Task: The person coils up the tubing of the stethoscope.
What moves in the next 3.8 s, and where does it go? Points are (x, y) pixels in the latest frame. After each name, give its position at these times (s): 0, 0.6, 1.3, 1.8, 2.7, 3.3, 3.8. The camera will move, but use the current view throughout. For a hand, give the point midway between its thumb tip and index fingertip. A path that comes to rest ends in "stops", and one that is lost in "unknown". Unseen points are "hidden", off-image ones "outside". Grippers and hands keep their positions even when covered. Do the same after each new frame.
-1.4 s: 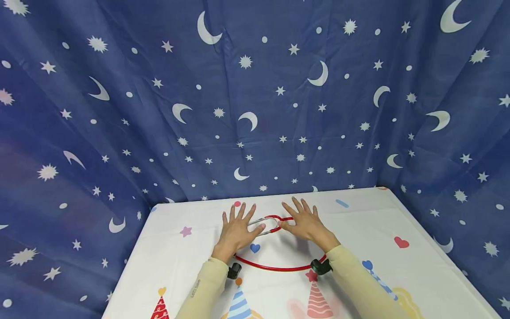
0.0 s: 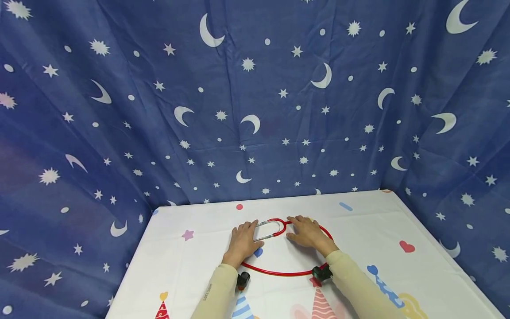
right hand: (287, 227) (292, 226) (293, 221) (291, 217) (296, 221) (308, 217) (311, 215)

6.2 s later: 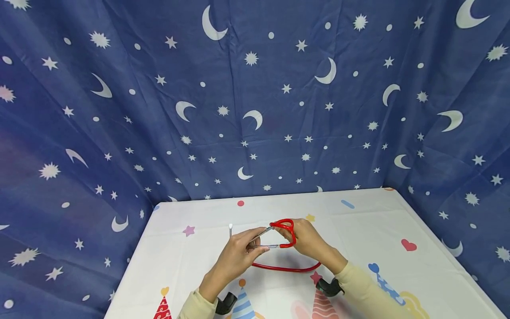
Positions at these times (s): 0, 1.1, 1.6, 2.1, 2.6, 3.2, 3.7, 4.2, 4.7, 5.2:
red stethoscope: (292, 230) (268, 207) (269, 207) (256, 201) (252, 201) (268, 211) (282, 220) (286, 232) (291, 239) (286, 229)
left hand: (268, 240) (252, 224) (249, 224) (238, 218) (234, 218) (249, 225) (260, 231) (270, 240) (276, 248) (270, 242)
right hand: (276, 232) (274, 240) (274, 243) (279, 247) (288, 241) (289, 224) (287, 214) (284, 206) (281, 206) (280, 213)

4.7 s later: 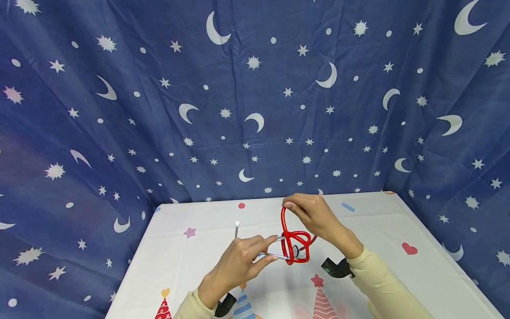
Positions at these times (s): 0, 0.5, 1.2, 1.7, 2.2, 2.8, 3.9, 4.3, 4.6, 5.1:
red stethoscope: (292, 240) (287, 230) (270, 216) (261, 210) (256, 209) (254, 211) (256, 213) (265, 219) (272, 227) (282, 239)
left hand: (277, 249) (271, 243) (258, 232) (252, 225) (247, 221) (244, 221) (244, 224) (252, 231) (258, 236) (267, 245)
right hand: (283, 207) (281, 214) (273, 229) (272, 235) (272, 240) (273, 245) (291, 239) (291, 232) (290, 230) (288, 227)

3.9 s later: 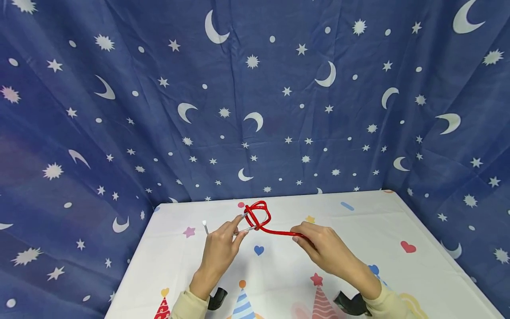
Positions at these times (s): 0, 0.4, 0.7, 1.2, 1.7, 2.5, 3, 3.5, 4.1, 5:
red stethoscope: (256, 213) (265, 218) (271, 227) (282, 238) (287, 248) (289, 254) (285, 251) (267, 230) (262, 223) (261, 222)
left hand: (244, 223) (252, 231) (258, 235) (267, 244) (272, 252) (275, 258) (271, 257) (257, 241) (252, 234) (252, 232)
right hand: (290, 238) (290, 231) (289, 229) (288, 227) (289, 230) (288, 236) (285, 236) (281, 241) (279, 244) (276, 252)

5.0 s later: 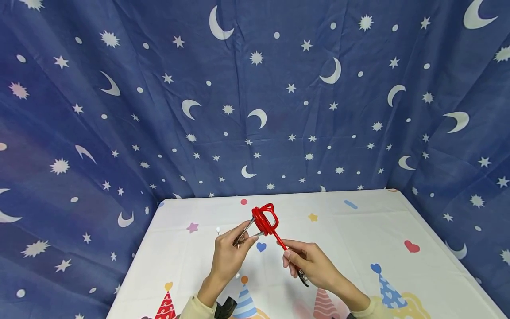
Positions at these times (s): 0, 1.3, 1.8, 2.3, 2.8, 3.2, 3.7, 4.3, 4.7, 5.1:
red stethoscope: (264, 220) (270, 222) (272, 223) (275, 224) (279, 225) (281, 227) (285, 234) (282, 230) (279, 232) (277, 233)
left hand: (254, 229) (259, 230) (261, 231) (262, 232) (265, 233) (268, 235) (272, 239) (269, 237) stops
right hand: (279, 250) (278, 254) (283, 249) (288, 246) (292, 246) (291, 241) (297, 233) (290, 233) (288, 231) (286, 231)

